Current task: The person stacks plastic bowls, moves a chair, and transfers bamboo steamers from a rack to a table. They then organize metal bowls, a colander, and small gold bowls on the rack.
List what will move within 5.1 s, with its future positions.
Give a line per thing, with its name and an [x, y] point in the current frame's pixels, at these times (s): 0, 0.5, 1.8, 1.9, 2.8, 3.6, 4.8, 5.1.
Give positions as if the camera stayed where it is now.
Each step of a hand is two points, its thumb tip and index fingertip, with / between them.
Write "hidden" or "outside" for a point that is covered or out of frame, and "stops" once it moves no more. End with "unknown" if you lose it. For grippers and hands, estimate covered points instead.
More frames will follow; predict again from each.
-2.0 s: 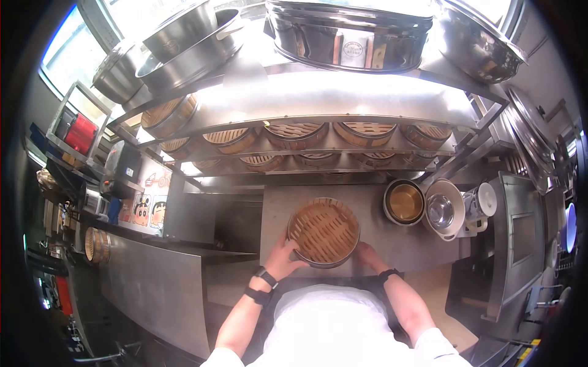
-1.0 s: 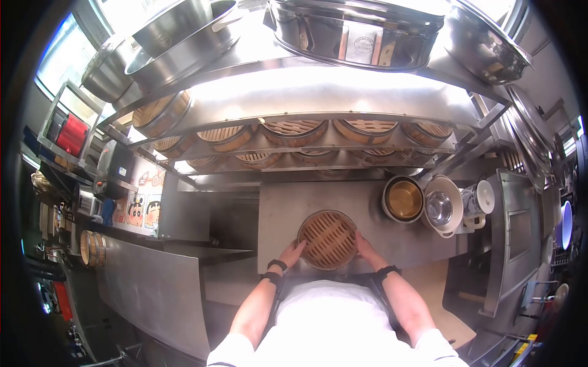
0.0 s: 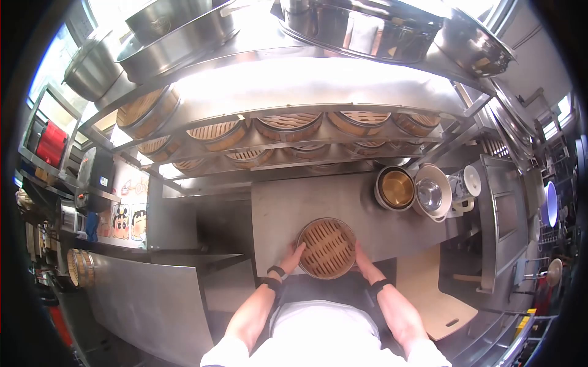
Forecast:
bamboo steamer basket: [327, 248] [333, 310] [119, 325] [109, 313] [89, 273] stops
bamboo steamer basket: hidden hidden [145, 336] [134, 324] [104, 275] stops
bamboo steamer basket: [148, 112] [148, 112] [148, 112] [148, 112] [148, 112] [148, 112] [197, 143] [300, 214]
left hand: [303, 244]/[293, 237] [305, 320]/[294, 299] [116, 343]/[119, 335] [108, 332]/[112, 326] [164, 353]/[168, 349] [256, 359]/[254, 350] [203, 203]/[189, 196] [300, 255]/[289, 247]
right hand: [358, 240]/[348, 247] [371, 320]/[363, 301] [152, 355]/[156, 343] [157, 354]/[161, 343] outside/[215, 366] [348, 351]/[340, 347] [413, 196]/[407, 193] [428, 134]/[436, 123]

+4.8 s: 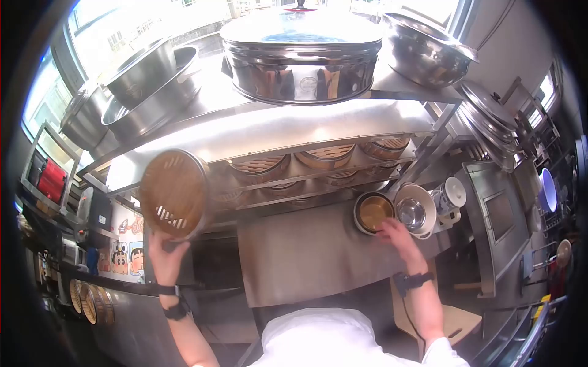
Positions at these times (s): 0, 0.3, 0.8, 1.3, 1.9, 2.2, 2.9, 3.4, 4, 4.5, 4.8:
bamboo steamer basket: [176, 194] [277, 250] [307, 264] [303, 274] hidden hidden hidden hidden hidden hidden hidden
bamboo steamer basket: [385, 148] [388, 147] [401, 159] [321, 241] [310, 262] [309, 263] [307, 270] [305, 295] [309, 361] outside outside
left hand: [185, 246]/[173, 240] [279, 288]/[267, 281] [306, 289]/[298, 282] [280, 266]/[278, 264] [288, 272]/[287, 267] [288, 273]/[288, 271] [288, 278]/[284, 274] [282, 298]/[277, 297] outside/[269, 361] outside outside
right hand: [384, 224]/[379, 221] [397, 159]/[406, 145] [411, 181]/[416, 175] [345, 261]/[348, 249] [338, 261]/[340, 248] [334, 248]/[331, 247] [333, 255]/[329, 260] [335, 287]/[328, 285] [345, 353]/[328, 345] outside outside

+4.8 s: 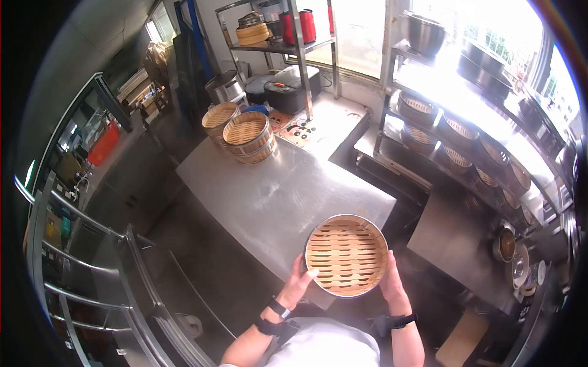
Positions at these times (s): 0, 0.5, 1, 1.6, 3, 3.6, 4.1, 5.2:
bamboo steamer basket: hidden [284, 206] [289, 170] stops
bamboo steamer basket: [346, 256] [276, 173] [280, 151] stops
bamboo steamer basket: [492, 156] [492, 156] [492, 156] [492, 156] [494, 172] [459, 240] hidden hidden
bamboo steamer basket: [517, 178] [517, 178] [517, 178] [517, 178] [517, 178] [518, 190] [478, 227] [466, 239]
left hand: [315, 271]/[305, 253] [260, 188]/[264, 193] [303, 222]/[307, 224] [402, 309]/[396, 304] [494, 188]/[492, 178] [453, 252]/[451, 244] [457, 219]/[450, 230] [460, 224]/[450, 228]
right hand: [391, 251]/[373, 247] [355, 262]/[349, 261] [386, 297]/[377, 295] [460, 318]/[453, 317] [529, 199]/[532, 194] [521, 208]/[525, 205] [485, 249]/[488, 242] [485, 238]/[476, 241]

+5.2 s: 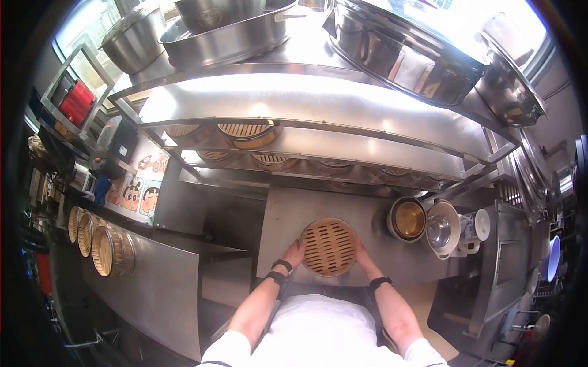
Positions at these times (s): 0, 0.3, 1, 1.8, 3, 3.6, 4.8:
bamboo steamer basket: [329, 247] [327, 247] [324, 288] [224, 329] [135, 268] stops
bamboo steamer basket: [248, 134] [248, 134] [248, 134] [248, 134] [248, 134] [248, 134] [317, 247]
left hand: [305, 239]/[300, 240] [305, 239]/[300, 237] [305, 281]/[294, 275] [194, 351]/[192, 332] [184, 300]/[195, 300] [261, 174]/[243, 147] [274, 230]/[269, 212]
right hand: [358, 237]/[351, 237] [356, 236]/[350, 238] [357, 283]/[345, 286] [249, 342]/[247, 322] [287, 304]/[284, 299] [384, 278]/[377, 277] [335, 263]/[342, 258]

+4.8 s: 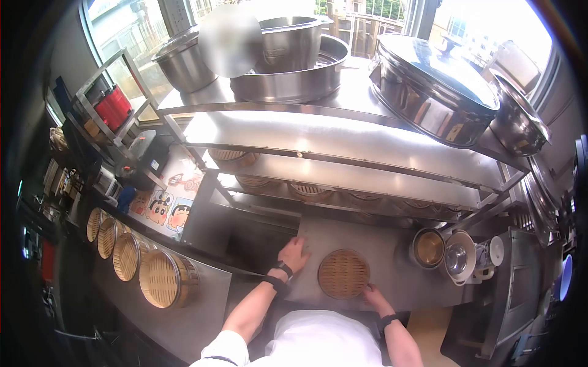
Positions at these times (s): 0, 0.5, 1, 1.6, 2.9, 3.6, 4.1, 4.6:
bamboo steamer basket: [231, 159] [236, 161] [329, 248] [341, 276] [338, 290] outside outside [135, 335]
left hand: [309, 254]/[305, 238] [248, 177]/[230, 164] [310, 281]/[304, 269] [321, 273]/[310, 256] [318, 282]/[310, 281] outside/[273, 361] outside [124, 341]/[134, 335]
right hand: [361, 288]/[367, 285] [362, 287]/[365, 284] [372, 276]/[366, 279] [367, 277]/[364, 277] [368, 292]/[355, 290] outside outside [157, 347]/[164, 339]

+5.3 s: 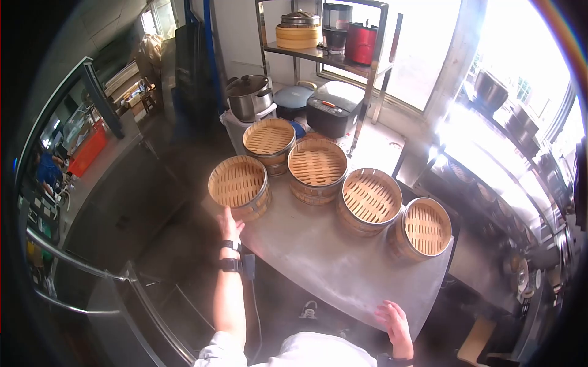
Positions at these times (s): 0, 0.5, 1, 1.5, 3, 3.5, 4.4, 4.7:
bamboo steamer basket: [248, 209] [256, 199] stops
bamboo steamer basket: [460, 178] [460, 178] [460, 178] [460, 178] [486, 255] [477, 266] hidden hidden
bamboo steamer basket: [484, 197] [484, 197] [484, 197] [484, 197] [484, 197] [484, 198] [490, 254] [478, 260]
left hand: [226, 205]/[222, 213] [365, 308]/[364, 311] [449, 337]/[445, 338] [472, 294]/[468, 295] [484, 264]/[480, 258] [488, 208]/[487, 194] [495, 255]/[486, 244] [472, 257]/[464, 253]
right hand: [391, 306]/[386, 302] [423, 330]/[416, 327] [476, 358]/[472, 356] [487, 339]/[483, 338] [496, 264]/[493, 267] [488, 273]/[486, 274] [501, 257]/[491, 261] [492, 263]/[488, 264]

